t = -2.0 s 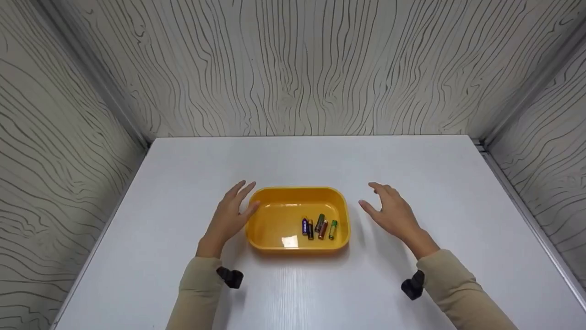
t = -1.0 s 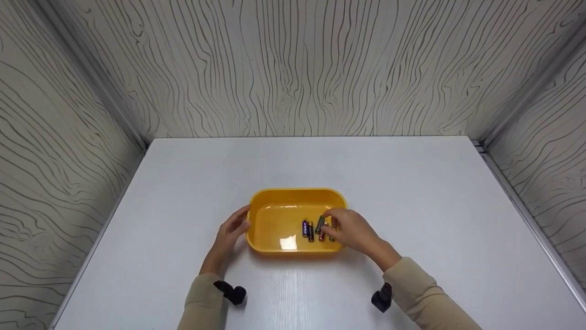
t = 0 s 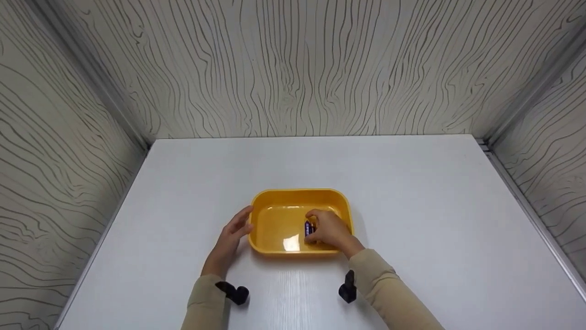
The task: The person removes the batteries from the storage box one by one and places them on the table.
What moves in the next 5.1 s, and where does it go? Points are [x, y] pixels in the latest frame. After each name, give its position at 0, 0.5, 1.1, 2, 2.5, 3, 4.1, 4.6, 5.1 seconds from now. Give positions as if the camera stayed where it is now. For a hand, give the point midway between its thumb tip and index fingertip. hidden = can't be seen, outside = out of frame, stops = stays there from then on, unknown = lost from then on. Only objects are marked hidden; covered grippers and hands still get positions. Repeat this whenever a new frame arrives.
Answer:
blue and yellow battery: [308, 229] [308, 228] [306, 224] [323, 222] [344, 219] [357, 218] [373, 226] stops
right hand: [311, 236] [312, 237] [311, 232] [327, 230] [348, 228] [361, 226] [377, 232] stops

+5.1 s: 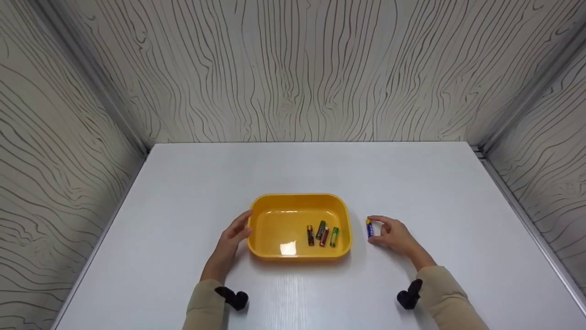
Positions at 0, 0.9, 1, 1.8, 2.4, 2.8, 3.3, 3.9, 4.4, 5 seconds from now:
right hand: [374, 235] [373, 234] [372, 233] [348, 231] [329, 232] [318, 238] [314, 239] [314, 243] stops

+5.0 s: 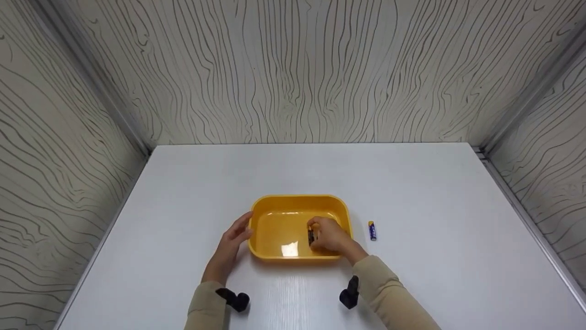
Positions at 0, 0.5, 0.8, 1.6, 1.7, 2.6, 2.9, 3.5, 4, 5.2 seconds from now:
black and gold battery: [310, 236] [310, 233] [311, 232] [323, 230] [326, 230] [350, 232] [359, 231] [377, 231] [384, 233] [379, 231]
right hand: [315, 245] [314, 242] [315, 242] [328, 239] [330, 239] [354, 240] [363, 239] [380, 239] [388, 240] [386, 238]

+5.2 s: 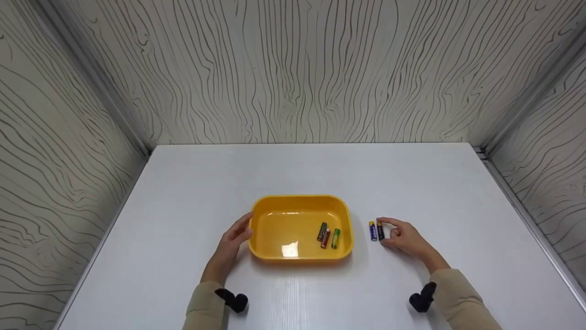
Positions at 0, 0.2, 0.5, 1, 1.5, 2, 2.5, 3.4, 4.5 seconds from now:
yellow plastic storage box: [300, 228] [300, 228] [300, 228] [300, 228] [300, 228] [302, 228] [307, 229] [310, 231] [314, 231]
left hand: [261, 229] [261, 229] [261, 228] [261, 229] [261, 228] [262, 229] [267, 230] [277, 229] [316, 234]
right hand: [386, 238] [386, 238] [386, 236] [380, 234] [362, 235] [350, 236] [357, 238] [363, 241] [365, 241]

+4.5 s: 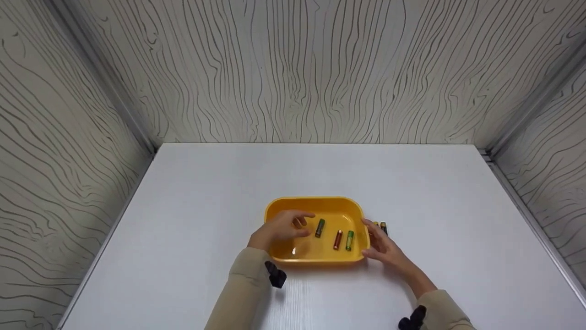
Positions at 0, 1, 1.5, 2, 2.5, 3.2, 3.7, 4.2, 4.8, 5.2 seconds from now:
dark green battery: [320, 228] [322, 228] [322, 227] [320, 222] [306, 214] [275, 214] [256, 218] [256, 227] stops
left hand: [320, 233] [332, 237] [331, 237] [329, 232] [315, 222] [284, 223] [265, 227] [266, 235] stops

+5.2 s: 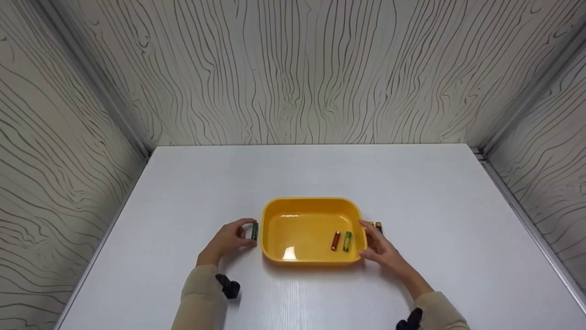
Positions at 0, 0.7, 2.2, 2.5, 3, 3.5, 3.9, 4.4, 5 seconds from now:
red battery: [335, 241] [335, 241] [335, 241] [335, 241] [335, 241] [335, 241] [335, 241] [336, 239] [330, 229]
left hand: [265, 240] [264, 241] [281, 224] [295, 226] [322, 236] [341, 246] [346, 248] [346, 250] [341, 240]

